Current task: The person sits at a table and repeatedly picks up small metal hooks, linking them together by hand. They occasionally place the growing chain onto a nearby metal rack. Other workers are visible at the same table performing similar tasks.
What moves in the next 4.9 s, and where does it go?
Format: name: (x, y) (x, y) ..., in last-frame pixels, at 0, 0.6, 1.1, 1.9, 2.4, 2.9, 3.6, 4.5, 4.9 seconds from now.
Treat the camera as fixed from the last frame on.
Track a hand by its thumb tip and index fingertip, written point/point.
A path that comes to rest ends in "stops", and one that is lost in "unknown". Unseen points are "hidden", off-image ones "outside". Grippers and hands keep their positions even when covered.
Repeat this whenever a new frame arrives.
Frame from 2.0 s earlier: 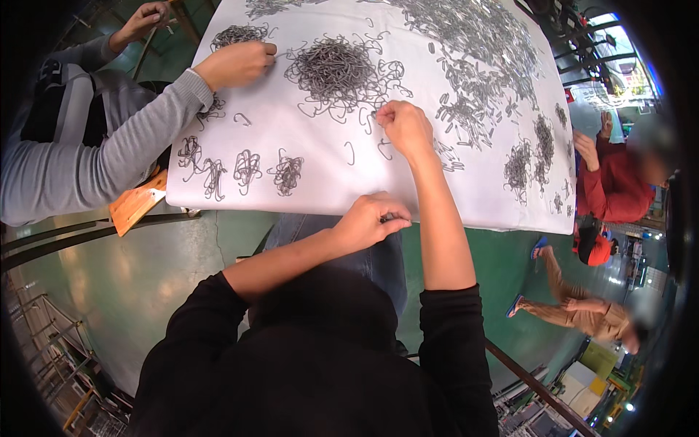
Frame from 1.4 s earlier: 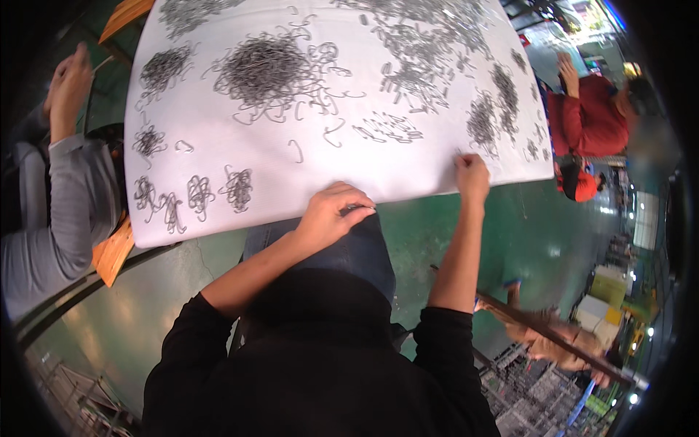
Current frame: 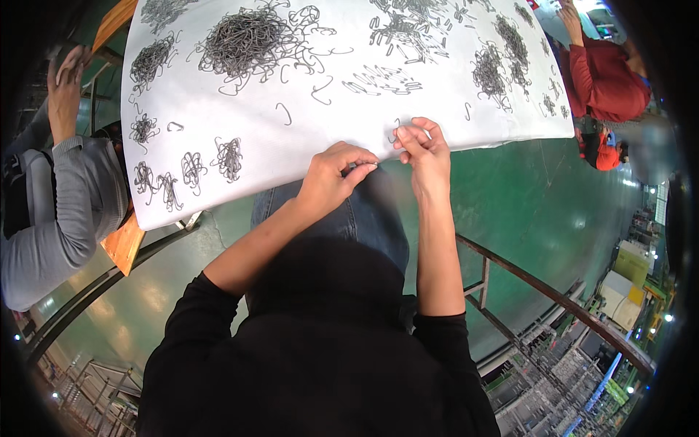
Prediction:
bunch of linked metal hooks: (352, 168) (377, 167) (394, 167) (383, 168) (357, 162) (356, 173) (362, 178) (378, 169) (389, 169)
curved metal hook: (398, 129) (401, 162) (407, 163) hidden hidden hidden hidden hidden hidden
curved metal hook: hidden hidden hidden hidden hidden hidden (397, 112) (407, 163) (407, 168)
left hand: (370, 168)/(375, 160) (377, 170)/(383, 147) (358, 89)/(360, 82) (385, 156)/(384, 151) (375, 167)/(374, 159) (373, 177)/(372, 169) (381, 177)/(382, 170) (383, 169)/(385, 151) (349, 94)/(347, 84)
right hand: (401, 129)/(411, 121) (404, 168)/(422, 170) (407, 173)/(423, 177) (384, 174)/(397, 177) (376, 102)/(376, 96) (319, 85)/(317, 73) (393, 115)/(393, 112) (404, 170)/(405, 169) (401, 177)/(405, 174)

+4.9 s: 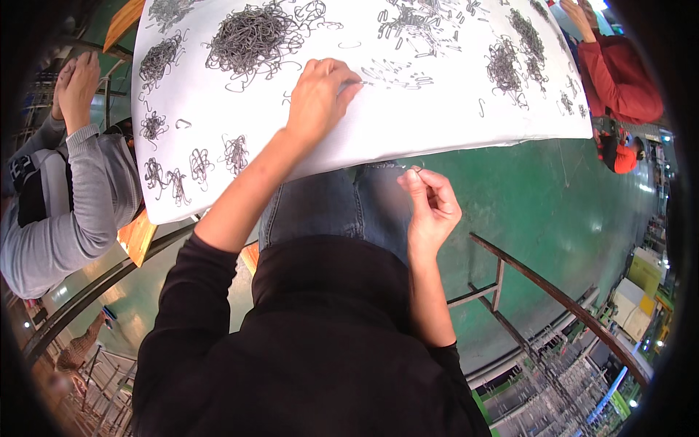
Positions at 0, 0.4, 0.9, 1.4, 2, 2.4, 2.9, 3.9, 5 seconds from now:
bunch of linked metal hooks: (398, 167) (390, 167) (394, 165) (358, 166) (364, 166) (379, 160) (402, 166) (384, 162) (361, 167)
curved metal hook: hidden hidden hidden (322, 78) (405, 142) (408, 153) (414, 161) hidden hidden
left hand: (358, 90)/(355, 79) (386, 118)/(384, 111) (401, 160)/(403, 155) (378, 168)/(377, 160) (380, 167)/(383, 156) (387, 165)/(392, 142) (376, 89)/(375, 82) (389, 153)/(390, 145) (380, 167)/(378, 161)
right hand: (410, 175)/(414, 172) (399, 175)/(405, 173) (397, 175)/(402, 168) (326, 77)/(334, 75) (409, 148)/(418, 139) (415, 160)/(428, 162) (412, 170)/(426, 182) (391, 168)/(403, 173) (379, 99)/(390, 90)

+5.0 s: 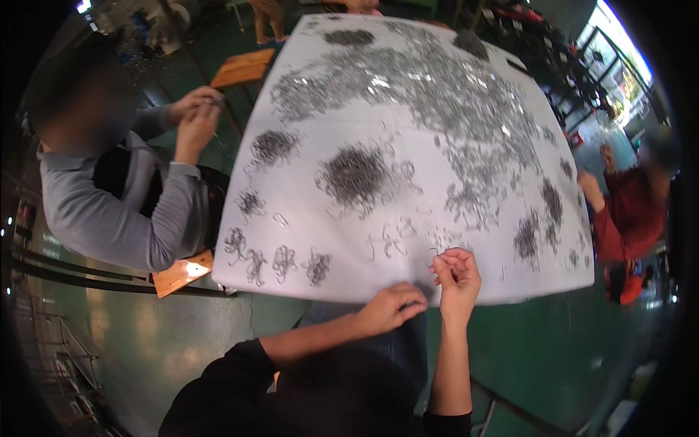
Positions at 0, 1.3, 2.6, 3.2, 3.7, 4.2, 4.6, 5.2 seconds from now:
bunch of linked metal hooks: (408, 306) (440, 315) (430, 311) (424, 314) (403, 306) (403, 308) (405, 308) (423, 311)
curved metal hook: hidden hidden hidden hidden hidden (399, 204) (403, 210) (443, 311)
left hand: (422, 310)/(422, 304) (462, 253)/(462, 248) (434, 303)/(436, 297) (428, 310)/(433, 307) (417, 312)/(422, 306) (417, 312)/(422, 307) (420, 312)/(424, 306) (425, 312)/(434, 306)
right hand: (436, 261)/(445, 256) (440, 325)/(447, 333) (431, 317)/(436, 325) (426, 318)/(433, 322) (399, 198)/(389, 189) (404, 213)/(405, 208) (403, 209)/(403, 212) (445, 317)/(457, 317)

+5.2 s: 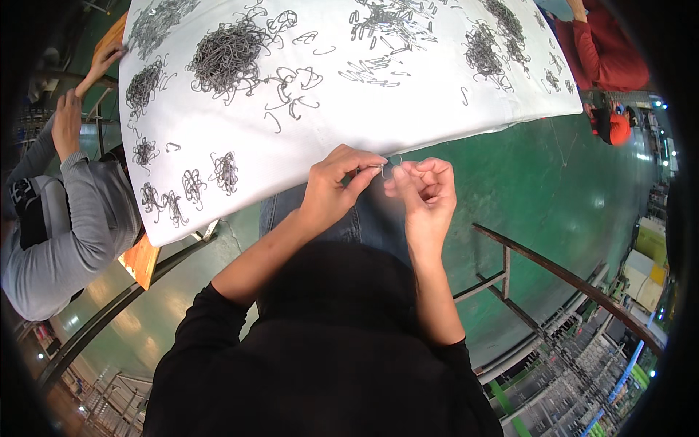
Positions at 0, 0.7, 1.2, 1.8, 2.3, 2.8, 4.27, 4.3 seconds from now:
bunch of linked metal hooks: (369, 170) (396, 168) (386, 160) (357, 163) (343, 173) (346, 176) (377, 167) (378, 167)
left hand: (374, 171)/(381, 160) (395, 78)/(398, 74) (388, 126)/(388, 122) (377, 162)/(379, 155) (365, 173)/(366, 164) (366, 175)/(368, 168) (374, 172)/(380, 156) (376, 172)/(381, 155)
right hand: (399, 169)/(418, 165) (405, 172)/(417, 180) (390, 166)/(403, 173) (405, 115)/(407, 114) (302, 68)/(301, 68) (310, 69)/(308, 69) (397, 165)/(396, 166) (399, 164)/(397, 165)

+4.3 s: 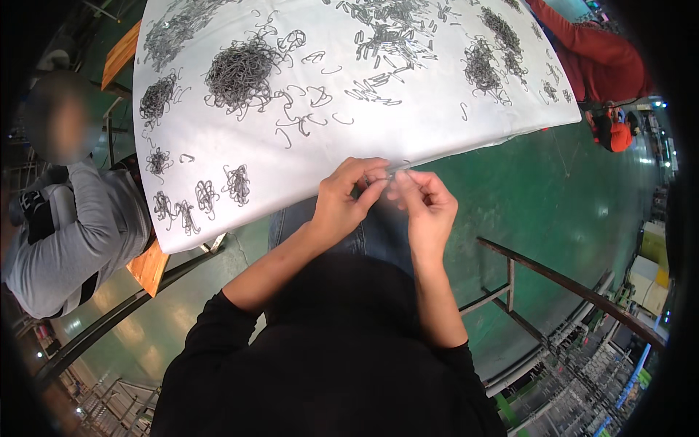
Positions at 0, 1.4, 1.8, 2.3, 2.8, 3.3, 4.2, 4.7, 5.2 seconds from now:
bunch of linked metal hooks: (382, 177) (378, 175) (355, 182) (352, 186) (351, 186) (372, 179) (395, 169) (387, 167) (379, 168)
curved metal hook: hidden hidden hidden (291, 94) (343, 105) (403, 168) (410, 162) (400, 158) (388, 161)
left hand: (380, 182)/(385, 166) (378, 166)/(376, 162) (373, 182)/(372, 174) (371, 186)/(371, 181) (372, 183)/(371, 175) (379, 181)/(386, 168) (381, 107)/(378, 99) (351, 114)/(346, 106) (380, 139)/(379, 134)
right hand: (402, 174)/(400, 175) (379, 180)/(386, 178) (387, 133)/(387, 128) (297, 91)/(301, 87) (342, 94)/(355, 76) (404, 177)/(424, 169) (406, 174)/(427, 172) (397, 170)/(418, 166) (386, 171)/(404, 168)

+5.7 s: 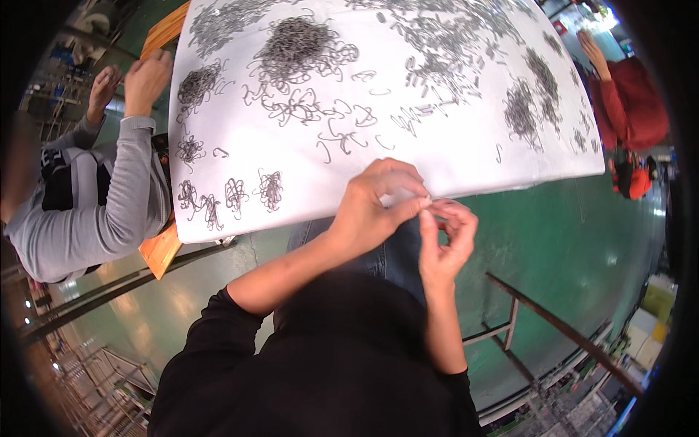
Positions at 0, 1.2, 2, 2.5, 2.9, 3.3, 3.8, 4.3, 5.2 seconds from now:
bunch of linked metal hooks: (422, 205) (389, 202) (426, 211) (423, 209) (423, 206) (420, 207) (402, 209) (396, 234) (390, 225)
left hand: (422, 204)/(421, 196) (409, 206)/(410, 197) (405, 135)/(412, 123) (423, 142)/(423, 134) (431, 191)/(430, 186) (424, 198)/(423, 190) (422, 216)/(422, 206) (416, 241)/(416, 232) (414, 229)/(416, 221)
right hand: (425, 212)/(443, 206) (425, 165)/(441, 149) (440, 220)/(456, 228) (434, 215)/(446, 223) (428, 210)/(441, 218) (424, 210)/(435, 216) (453, 169)/(456, 166) (330, 122)/(338, 117) (343, 96)/(347, 99)

